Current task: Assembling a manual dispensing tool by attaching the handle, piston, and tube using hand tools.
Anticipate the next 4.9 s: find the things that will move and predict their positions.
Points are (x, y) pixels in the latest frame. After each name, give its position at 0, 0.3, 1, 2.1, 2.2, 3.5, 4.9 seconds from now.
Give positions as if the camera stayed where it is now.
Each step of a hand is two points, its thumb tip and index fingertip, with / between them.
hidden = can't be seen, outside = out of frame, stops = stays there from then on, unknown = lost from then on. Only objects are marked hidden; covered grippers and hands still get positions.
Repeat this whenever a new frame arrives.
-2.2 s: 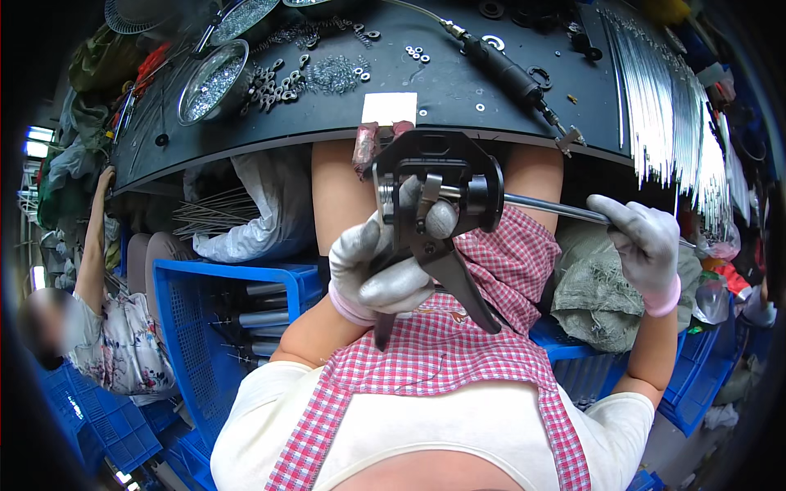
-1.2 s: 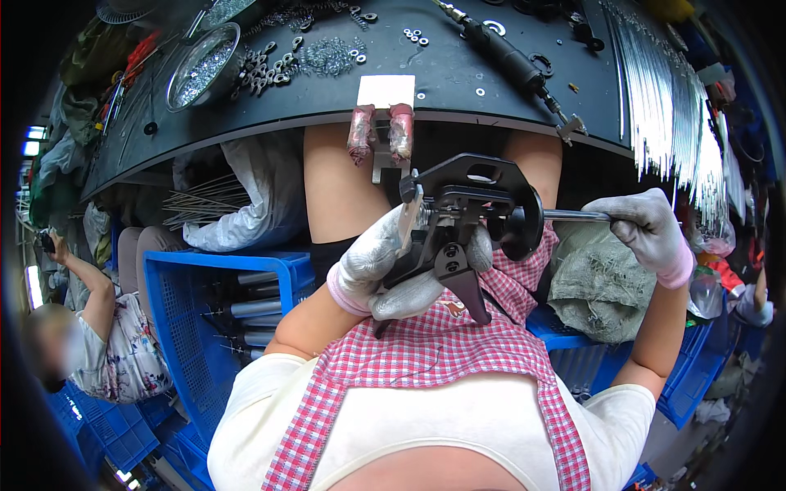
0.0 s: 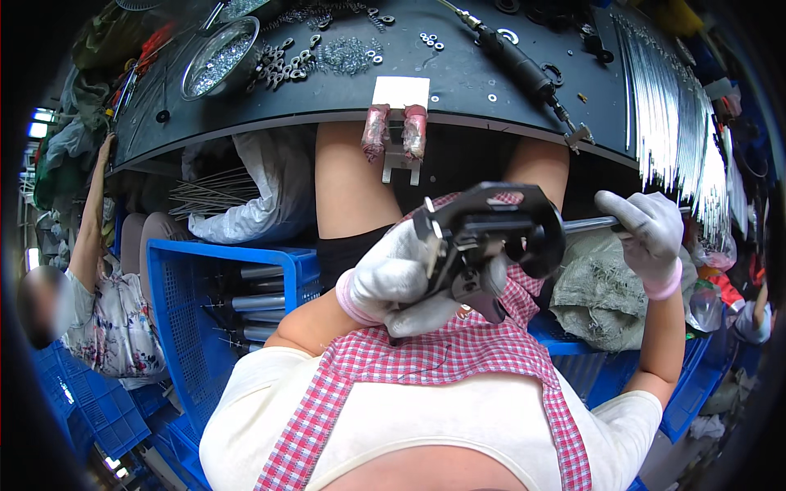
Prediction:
black caulking gun handle: (479, 245) (475, 243) (487, 262) (480, 264) (474, 254) (478, 238) (363, 184)
long steel rod: (587, 223) (573, 231) (572, 268) (578, 268) (574, 263) (519, 244) (466, 179)
left hand: (408, 256)/(491, 203) (416, 268)/(497, 223) (422, 264)/(497, 236) (391, 285)/(491, 243) (394, 275)/(489, 241) (425, 241)/(499, 238) (288, 193)/(359, 141)
right hand: (601, 233)/(596, 195) (598, 247)/(584, 220) (590, 274)/(563, 260) (601, 266)/(583, 225) (601, 271)/(581, 229) (555, 286)/(536, 255) (646, 194)/(649, 197)

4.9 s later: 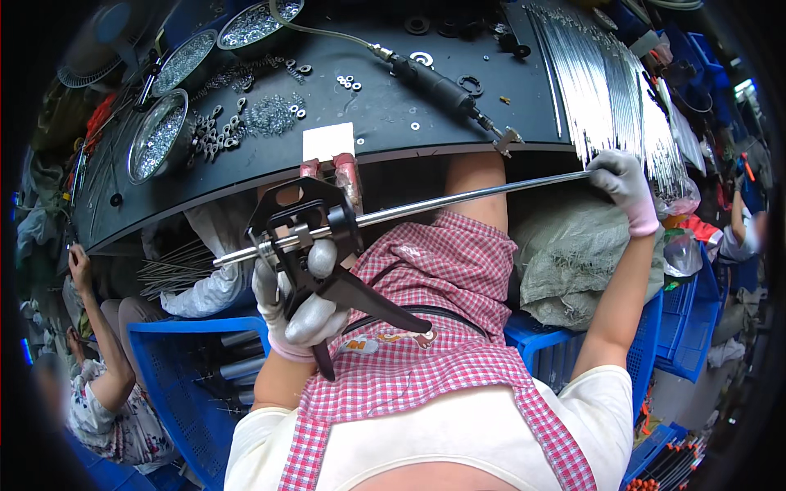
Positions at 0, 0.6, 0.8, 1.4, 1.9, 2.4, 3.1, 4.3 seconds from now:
black caulking gun handle: (309, 245) (402, 252) (417, 227) (393, 196) (378, 164) (361, 179) (349, 178) (349, 159)
long steel rod: (411, 207) (444, 237) (443, 219) (410, 192) (390, 167) (369, 177) (402, 232) (398, 219)
left hand: (244, 267)/(297, 206) (316, 253)/(373, 224) (291, 248)/(334, 217) (366, 226)/(344, 183) (340, 189)/(332, 149) (362, 202)/(310, 149) (348, 198)/(303, 144) (346, 170)/(311, 134)
right hand: (589, 176)/(595, 176) (455, 244)/(427, 219) (466, 238)/(444, 212) (440, 210)/(439, 202) (412, 195)/(410, 190) (390, 208)/(386, 212) (365, 179)/(367, 178) (384, 188)/(376, 165)

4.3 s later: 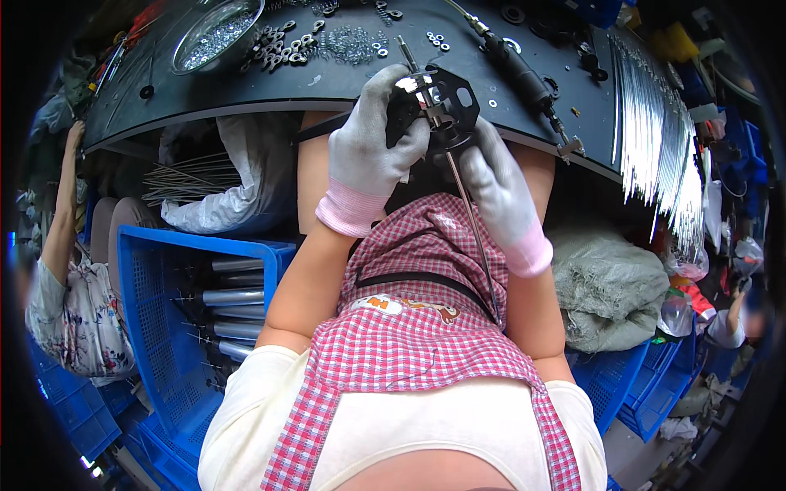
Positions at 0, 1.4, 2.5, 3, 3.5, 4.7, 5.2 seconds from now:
black caulking gun handle: (430, 110) (368, 59) (662, 244) (631, 190) (558, 105) (393, 155) (394, 161)
long steel rod: (461, 184) (382, 75) (585, 130) (514, 110) (424, 96) (397, 131) (397, 132)
left hand: (422, 121)/(401, 73) (362, 73)/(339, 36) (588, 330)/(606, 186) (564, 261)/(621, 150) (364, 50)/(460, 41) (391, 154)/(391, 133) (381, 148)/(384, 131)
right hand: (461, 149)/(448, 127) (467, 179)/(453, 192) (698, 243)/(691, 218) unknown

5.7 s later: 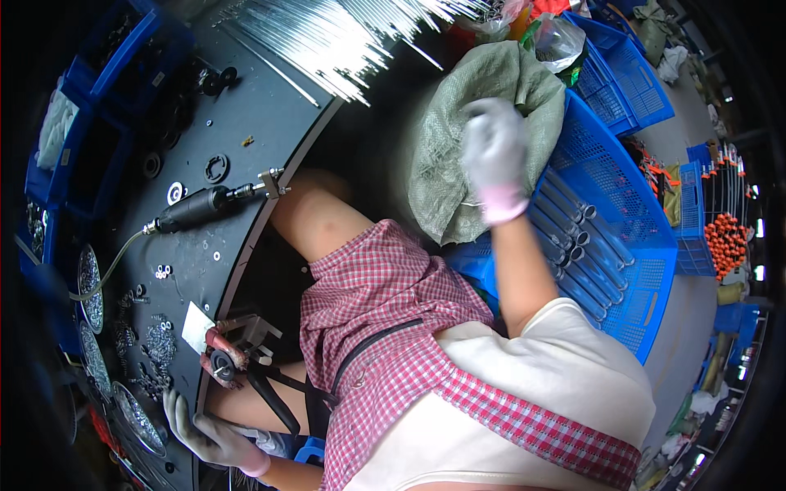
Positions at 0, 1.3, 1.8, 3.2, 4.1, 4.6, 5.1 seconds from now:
black caulking gun handle: (239, 371) (239, 371) (239, 371) (253, 364) (263, 377) (270, 379) (272, 381)
long steel rod: (222, 366) (222, 366) (222, 366) (236, 349) (239, 363) (236, 355) (232, 349)
small coil spring: hidden (132, 322) (121, 347) (236, 349) (239, 362) (236, 355) (233, 351)
black threaded cap: (152, 164) (152, 164) (158, 159) (234, 342) (239, 360) (231, 354) (221, 356)
black piston disc with holes: hidden hidden hidden hidden hidden (168, 146) (199, 347)
left hand: (189, 417)/(173, 396) (134, 328)/(122, 324) (125, 350)/(110, 336) (256, 349)/(218, 343) (260, 348)/(213, 353) (257, 337)/(205, 350) (247, 333)/(195, 348)
right hand: (482, 115)/(472, 105) (572, 32)/outside (173, 129)/(154, 142) (229, 323)/(201, 311) (200, 214)/(201, 210) (166, 163)/(169, 146) (222, 360)/(194, 365)

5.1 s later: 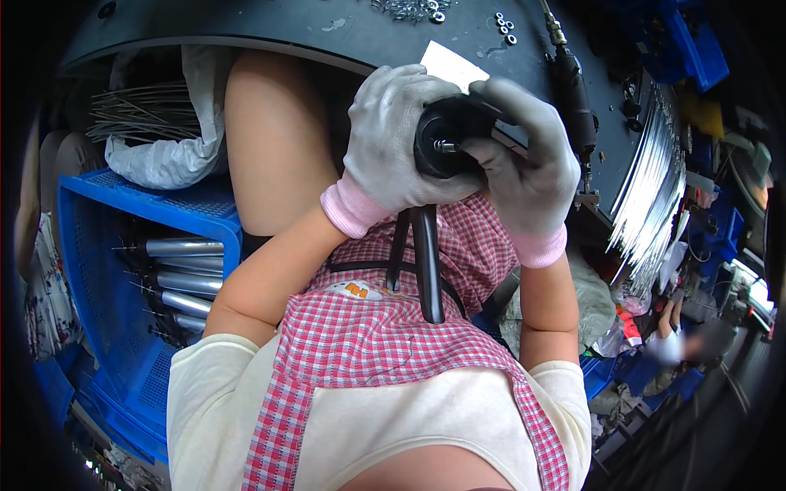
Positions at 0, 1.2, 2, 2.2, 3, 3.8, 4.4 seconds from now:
small coil spring: (440, 146) hidden hidden hidden hidden (459, 131) hidden
black threaded cap: (452, 139) (456, 130) (462, 130) (464, 128) (476, 132) stops
black piston disc with holes: (506, 133) (455, 135) (466, 130) (467, 129) (474, 135) (485, 134) (473, 134)
left hand: (458, 164)/(456, 89) (473, 168)/(454, 91) (475, 161)/(453, 85) (476, 163)/(455, 84) (484, 163)/(462, 86) (480, 164)/(459, 85) (483, 170)/(457, 83)
right hand: (453, 146)/(463, 104) (444, 189)/(440, 150) (478, 196)/(469, 152) (479, 187)/(473, 154) (489, 157)/(456, 114) (502, 155)/(471, 106) (488, 162)/(459, 118)

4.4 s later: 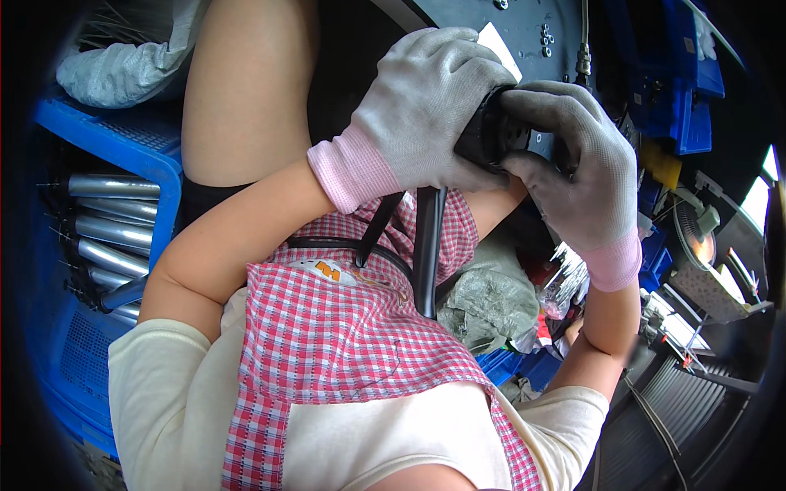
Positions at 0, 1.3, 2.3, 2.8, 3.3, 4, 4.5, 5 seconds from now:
black caulking gun handle: (429, 203) (431, 195) (428, 184) (448, 149) (444, 143) (414, 146) (421, 211) (399, 174)
long steel rod: hidden (484, 128) (433, 113) (415, 109) hidden hidden hidden (478, 109)
black piston disc with holes: (516, 133) (619, 164) (515, 132) (527, 126) (542, 125) (511, 129) (509, 126) (492, 119)
left hand: (491, 164)/(513, 76) (471, 153)/(502, 74) (459, 141)/(466, 62) (411, 120)/(422, 96) (406, 114)/(418, 108) (402, 118)/(405, 116) (483, 166)/(535, 63) (471, 137)/(491, 64)
right hand: (515, 163)/(513, 113) (664, 187)/(621, 109) (508, 158)/(509, 105) (526, 157)/(526, 99) (535, 149)/(538, 94) (512, 151)/(512, 110) (506, 146)/(502, 110) (415, 180)/(428, 145)

